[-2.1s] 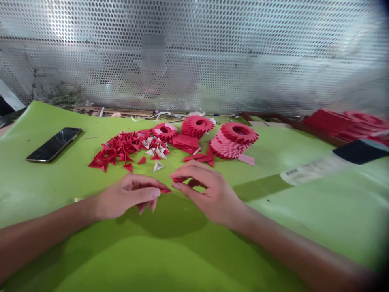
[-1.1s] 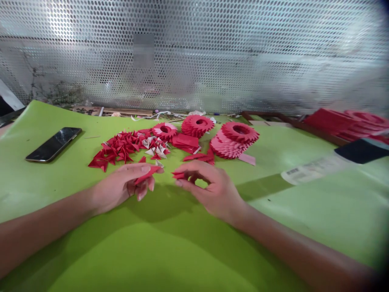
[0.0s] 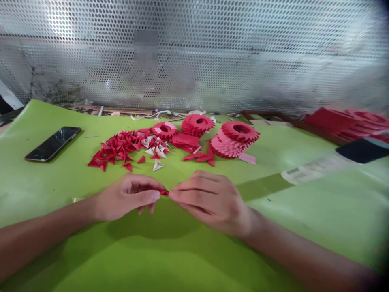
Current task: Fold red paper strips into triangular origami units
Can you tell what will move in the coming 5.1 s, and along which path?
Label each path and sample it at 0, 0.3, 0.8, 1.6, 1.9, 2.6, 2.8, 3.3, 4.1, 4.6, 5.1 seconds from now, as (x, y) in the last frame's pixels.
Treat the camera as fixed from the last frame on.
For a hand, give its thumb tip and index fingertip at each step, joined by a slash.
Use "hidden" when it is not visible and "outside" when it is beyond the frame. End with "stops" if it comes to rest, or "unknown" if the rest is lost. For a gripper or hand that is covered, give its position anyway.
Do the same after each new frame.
red interlocked origami strip: (162, 193) (152, 199) (156, 201) (195, 161) (200, 167) stops
red triangular origami unit: (168, 194) (165, 200) (169, 202) hidden hidden hidden hidden hidden hidden hidden hidden
red triangular origami unit: (128, 166) (128, 166) (128, 166) (128, 166) (132, 170) (139, 176) (150, 183) (155, 184) (156, 195) (157, 191) (155, 185)
red triangular origami unit: hidden hidden hidden hidden hidden (168, 142) (171, 166) (176, 187) (173, 187) (172, 184) (173, 180)
left hand: (163, 196)/(165, 199) (165, 205)/(166, 208) (168, 205)/(169, 210) (164, 209)/(168, 211) (150, 183)/(155, 171) (144, 168)/(141, 176) (153, 177)/(153, 179) (156, 179)/(152, 184) (160, 194)/(162, 194) (155, 190)/(161, 190) (158, 192)/(161, 180)
right hand: (175, 199)/(170, 198) (171, 203)/(166, 204) (173, 199)/(173, 205) (201, 153)/(203, 152) (179, 161)/(177, 158) (161, 145)/(163, 148) (166, 161)/(172, 162) (169, 177)/(170, 178) (169, 184)/(166, 181) stops

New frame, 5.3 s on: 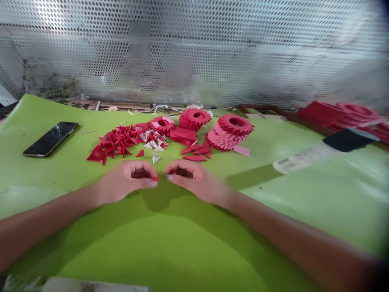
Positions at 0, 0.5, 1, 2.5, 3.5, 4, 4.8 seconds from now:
red triangular origami unit: (170, 173) (171, 169) (168, 171) (174, 161) (175, 164) (170, 181) (174, 176)
left hand: (159, 183)/(155, 180) (161, 182)/(157, 179) (156, 175)/(162, 176) (156, 173)/(161, 170) (157, 177)/(156, 179) (162, 178)/(155, 185) (161, 183)/(151, 197)
right hand: (166, 177)/(163, 175) (165, 174)/(165, 170) (164, 176)/(161, 171) (174, 160)/(171, 163) (172, 165)/(163, 160) (165, 183)/(161, 186) (170, 177)/(161, 173)

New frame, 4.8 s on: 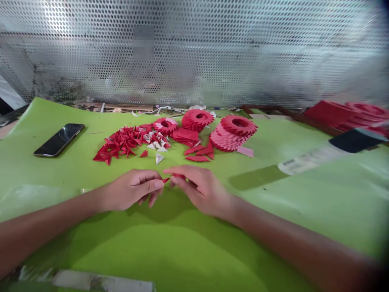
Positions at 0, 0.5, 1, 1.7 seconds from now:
red triangular origami unit: (177, 176) (173, 178) (173, 184) (171, 184)
right hand: (173, 177)/(164, 173) (173, 180)/(168, 177) (173, 184)/(171, 184) (174, 185)/(170, 184)

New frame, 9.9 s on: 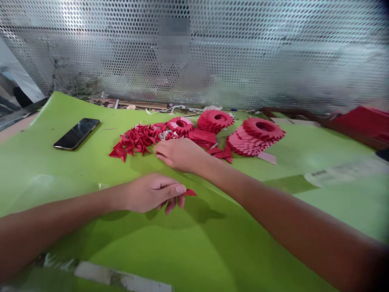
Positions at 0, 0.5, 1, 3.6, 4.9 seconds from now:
red triangular origami unit: (190, 193) (184, 186) (184, 186) (182, 173) (183, 179)
red triangular origami unit: (157, 152) (198, 174) (202, 179) hidden (198, 176)
left hand: (187, 187)/(178, 209) (182, 185)/(170, 205) (180, 188)/(188, 187) (182, 175)/(187, 170) (184, 184)/(188, 184)
right hand: (158, 154)/(157, 154) (193, 172)/(194, 172) (200, 182)/(195, 179) unknown

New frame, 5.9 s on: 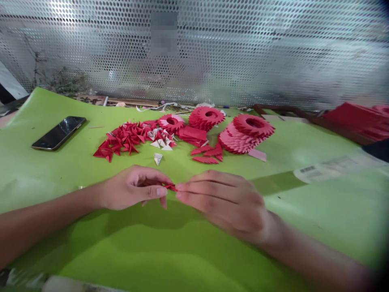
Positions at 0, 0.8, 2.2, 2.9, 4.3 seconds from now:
red triangular origami unit: (169, 187) (169, 194) (162, 199) (169, 188) (170, 189)
red triangular origami unit: hidden hidden (186, 161) (191, 178) (178, 191)
left hand: (170, 191)/(174, 194) (174, 200)/(170, 206) (165, 208)/(171, 201) (168, 193)/(174, 193) (168, 195)/(174, 193)
right hand: (190, 197)/(179, 199) (177, 199)/(173, 196) (184, 163)/(176, 155) (191, 180)/(186, 179) (186, 196)/(182, 202)

